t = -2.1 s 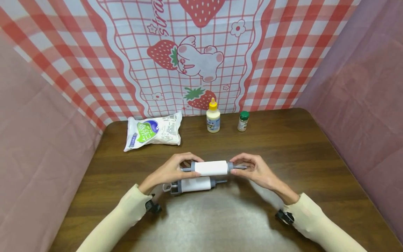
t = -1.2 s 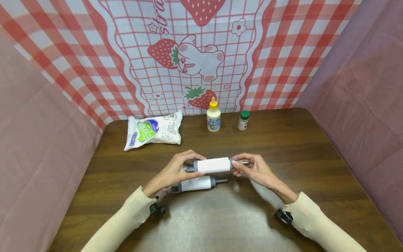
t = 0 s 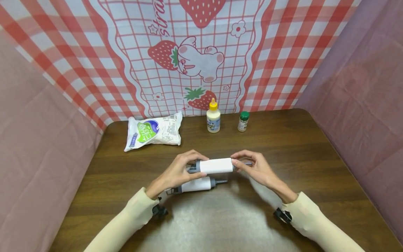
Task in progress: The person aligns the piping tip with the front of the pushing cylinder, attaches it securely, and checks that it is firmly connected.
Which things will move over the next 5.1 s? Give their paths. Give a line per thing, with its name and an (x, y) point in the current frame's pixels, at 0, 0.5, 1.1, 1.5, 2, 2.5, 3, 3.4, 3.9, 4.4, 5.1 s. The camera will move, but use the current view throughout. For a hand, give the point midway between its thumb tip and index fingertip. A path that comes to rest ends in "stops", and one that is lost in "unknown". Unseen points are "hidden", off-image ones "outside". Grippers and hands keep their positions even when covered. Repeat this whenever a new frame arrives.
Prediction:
white pushing cylinder with gray collar: (215, 166) (214, 165) (216, 169) (214, 166) (214, 166) (214, 166) (214, 165) (215, 163) (209, 161) (202, 158) (196, 155)
gray piping tip: (239, 164) (238, 161) (240, 166) (238, 161) (238, 161) (237, 161) (238, 161) (238, 159) (232, 157) (223, 155) (215, 152)
left hand: (207, 167) (206, 168) (208, 171) (207, 168) (206, 169) (206, 168) (207, 168) (207, 166) (202, 163) (194, 160) (189, 158)
right hand: (232, 160) (232, 163) (233, 159) (232, 161) (232, 161) (232, 161) (232, 161) (232, 160) (227, 158) (219, 155) (212, 153)

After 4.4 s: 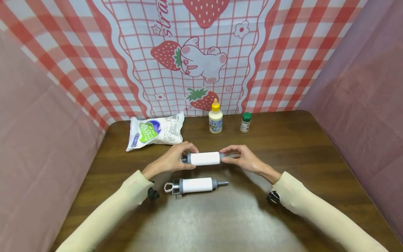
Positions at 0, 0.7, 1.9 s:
gray piping tip: (225, 156) (217, 154) (217, 156)

